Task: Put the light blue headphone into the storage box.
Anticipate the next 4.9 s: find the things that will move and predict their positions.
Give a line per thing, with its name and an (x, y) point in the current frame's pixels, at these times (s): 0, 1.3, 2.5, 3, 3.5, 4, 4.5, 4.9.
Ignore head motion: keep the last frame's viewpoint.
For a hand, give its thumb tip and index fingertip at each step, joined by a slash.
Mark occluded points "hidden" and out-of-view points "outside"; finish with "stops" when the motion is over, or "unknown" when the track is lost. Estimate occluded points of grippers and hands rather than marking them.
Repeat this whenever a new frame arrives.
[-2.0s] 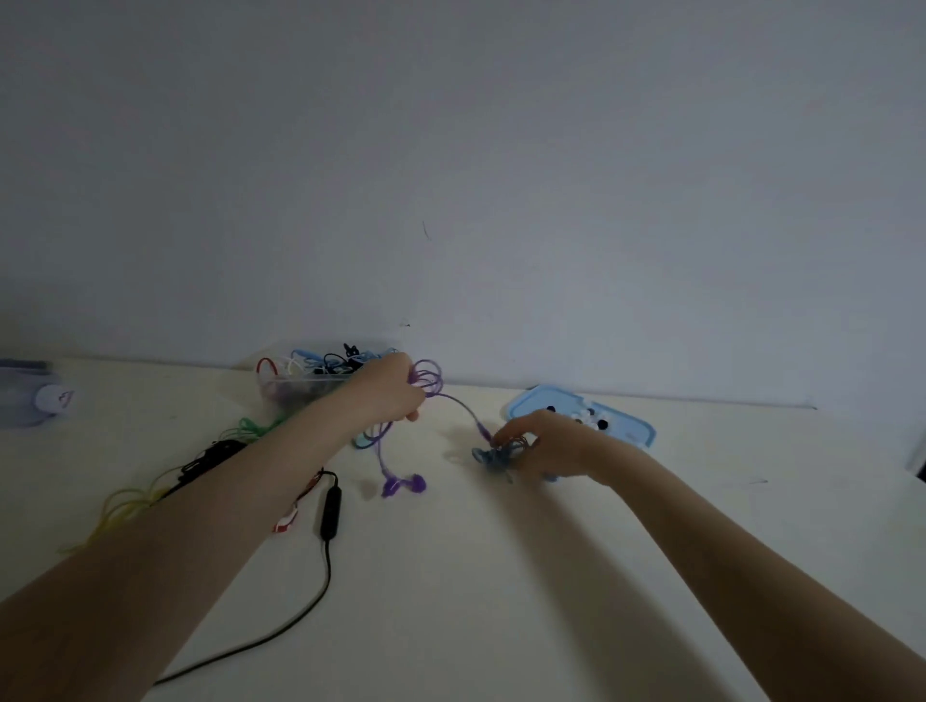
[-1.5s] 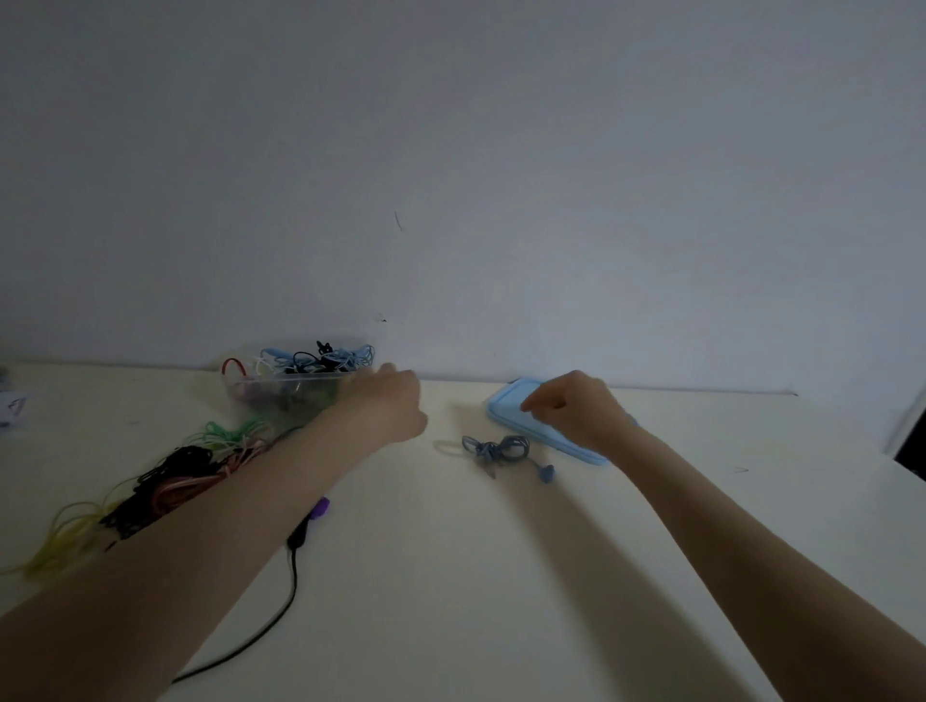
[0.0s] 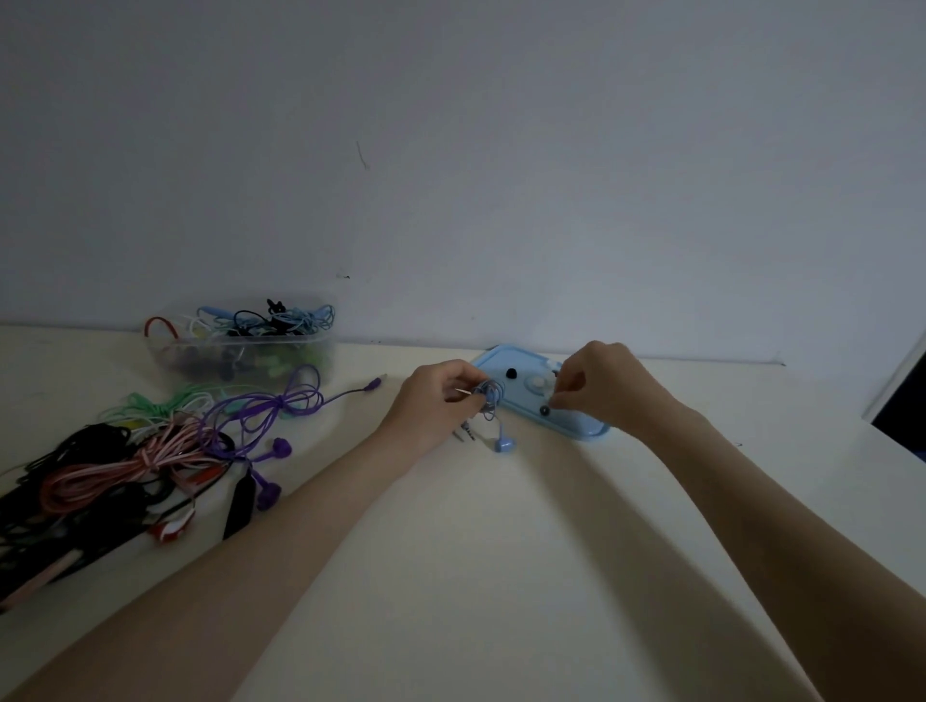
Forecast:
light blue earphones: (485, 404) (472, 386) (477, 390) (473, 391) (474, 393) (480, 398) (470, 393) (468, 397)
left hand: (486, 394)/(493, 386) (473, 378)/(482, 371) (482, 385)/(487, 373) (481, 378)/(491, 376) (484, 381)/(489, 373) (488, 391)/(495, 383) (478, 379)/(491, 377) (481, 376)/(488, 381)
right hand: (553, 397)/(566, 397) (503, 372)/(496, 371) (500, 381)/(484, 377) (498, 383)/(485, 378) (507, 380)/(494, 376) (503, 388)/(487, 383) (504, 382)/(491, 377) (495, 384)/(491, 383)

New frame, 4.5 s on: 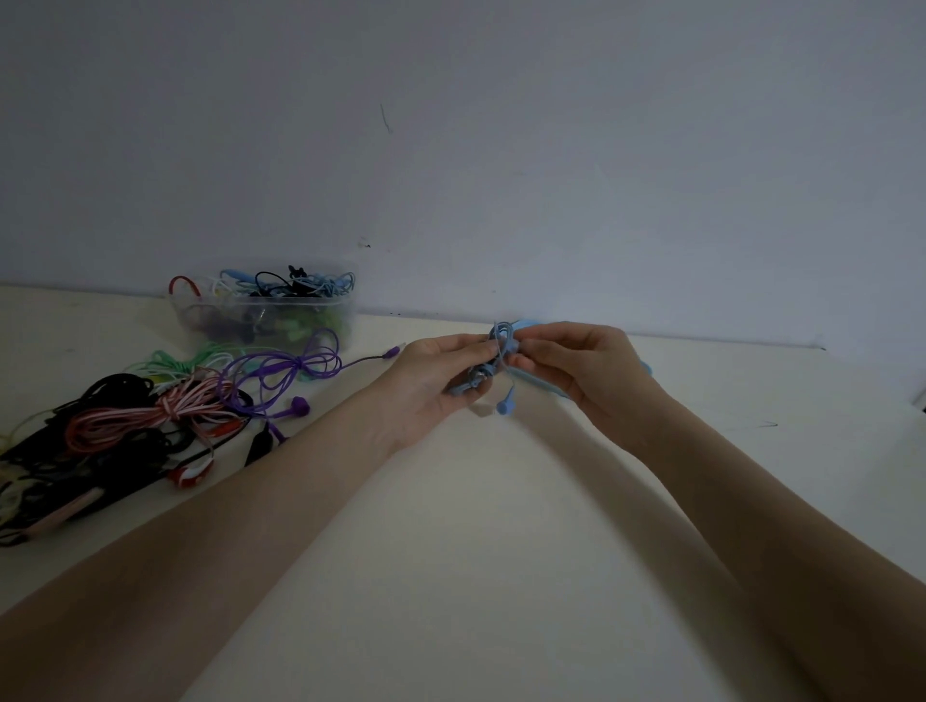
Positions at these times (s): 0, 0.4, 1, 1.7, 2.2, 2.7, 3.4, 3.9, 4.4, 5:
light blue earphones: (491, 359) (489, 364) (500, 368) (498, 366) (496, 363) (491, 378) (491, 378) (491, 377) (491, 377) (486, 370)
right hand: (526, 348)/(513, 341) (517, 350)/(513, 348) (518, 357)/(512, 354) (522, 352)/(510, 354) (528, 347)/(518, 350) (596, 330)/(586, 339) (590, 363)/(560, 361) (620, 355)/(573, 355) (594, 347)/(569, 342) (575, 345)/(564, 351)

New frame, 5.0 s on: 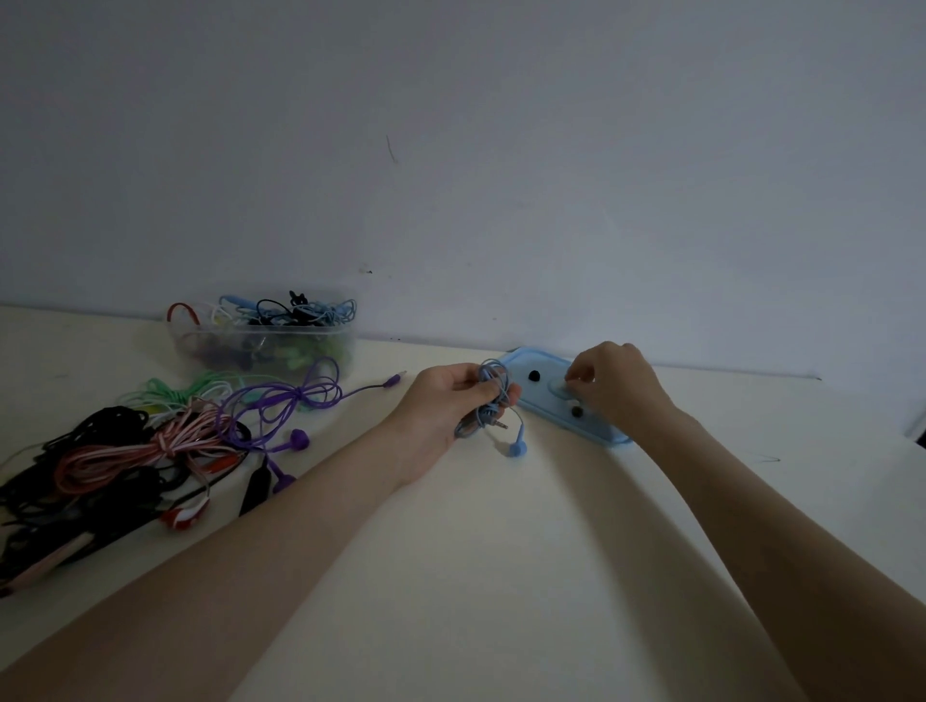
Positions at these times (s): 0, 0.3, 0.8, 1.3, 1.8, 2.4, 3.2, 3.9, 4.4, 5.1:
light blue earphones: (489, 402) (489, 400) (466, 393) (469, 404) (500, 406) (466, 408) (467, 413) stops
white silicone ear tip: hidden hidden hidden hidden hidden (509, 414) (512, 392) stops
left hand: (501, 380)/(512, 380) (502, 377)/(517, 374) (474, 365)/(485, 361) (465, 371)/(486, 368) (514, 417)/(513, 379) (498, 401)/(500, 393) (509, 401)/(502, 387) (504, 398)/(498, 382) (512, 405)/(501, 390) (500, 401)/(496, 389)
right hand: (577, 375)/(566, 380) (577, 353)/(574, 356) (503, 438)/(488, 423) (475, 437)/(471, 428) (502, 417)/(511, 414) (510, 418)/(504, 411) (519, 393)/(512, 389) stops

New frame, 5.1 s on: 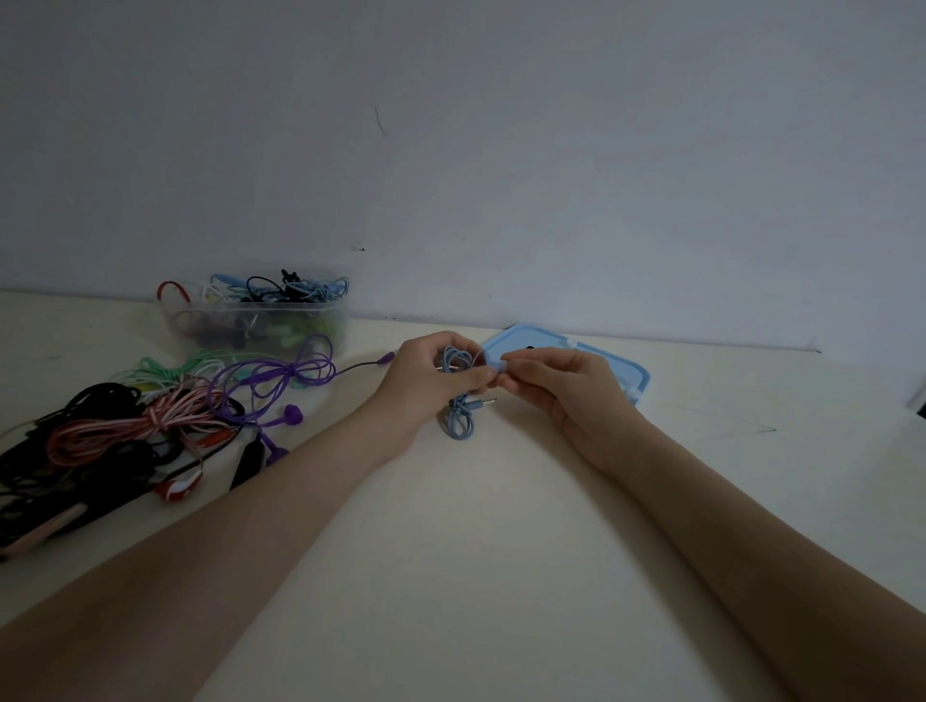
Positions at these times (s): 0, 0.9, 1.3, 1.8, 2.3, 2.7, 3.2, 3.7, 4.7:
light blue earphones: (460, 391) (461, 390) (460, 391) (463, 392) (460, 392) (459, 388) (460, 385) (409, 281) (264, 280)
left hand: (494, 374)/(488, 362) (498, 368)/(494, 359) (499, 370)/(493, 360) (503, 378)/(495, 368) (499, 378)/(494, 367) (498, 370)/(496, 359) (495, 363)/(491, 353) (422, 254)/(421, 243) (303, 370)/(273, 370)
right hand: (511, 366)/(503, 363) (515, 366)/(504, 361) (513, 367)/(502, 361) (515, 373)/(503, 371) (516, 372)/(509, 371) (513, 368)/(505, 365) (509, 360)/(499, 353) (410, 322)/(429, 302) (315, 386)/(306, 333)

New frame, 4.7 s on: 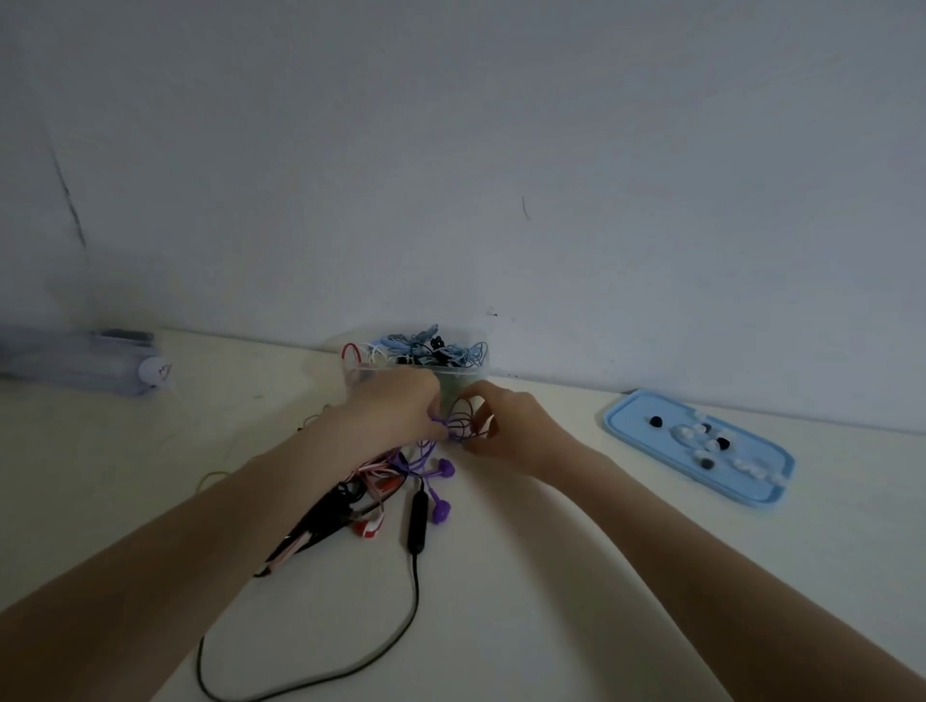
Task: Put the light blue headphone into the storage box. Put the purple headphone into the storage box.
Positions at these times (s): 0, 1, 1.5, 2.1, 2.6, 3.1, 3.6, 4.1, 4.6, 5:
purple earphones: (449, 434) (638, 380) (576, 453) (612, 458) (620, 468) (553, 453) (549, 456) (643, 449) (651, 450) (656, 450)
left hand: (452, 427)/(428, 425) (607, 348)/(607, 366) (560, 425)/(529, 408) (576, 471)/(590, 474) (605, 467)/(617, 466) (627, 452)/(632, 442) (621, 445)/(630, 440) (626, 442)/(633, 436) (639, 443)/(642, 436) (636, 443)/(644, 443)
right hand: (462, 442)/(454, 393) (625, 402)/(588, 442) (634, 467)/(626, 449) (709, 430)/(703, 432) (705, 443)/(707, 430) (640, 443)/(643, 448) (644, 438)/(640, 438) (645, 438)/(641, 437) (653, 441)/(640, 438) (660, 440)/(652, 441)

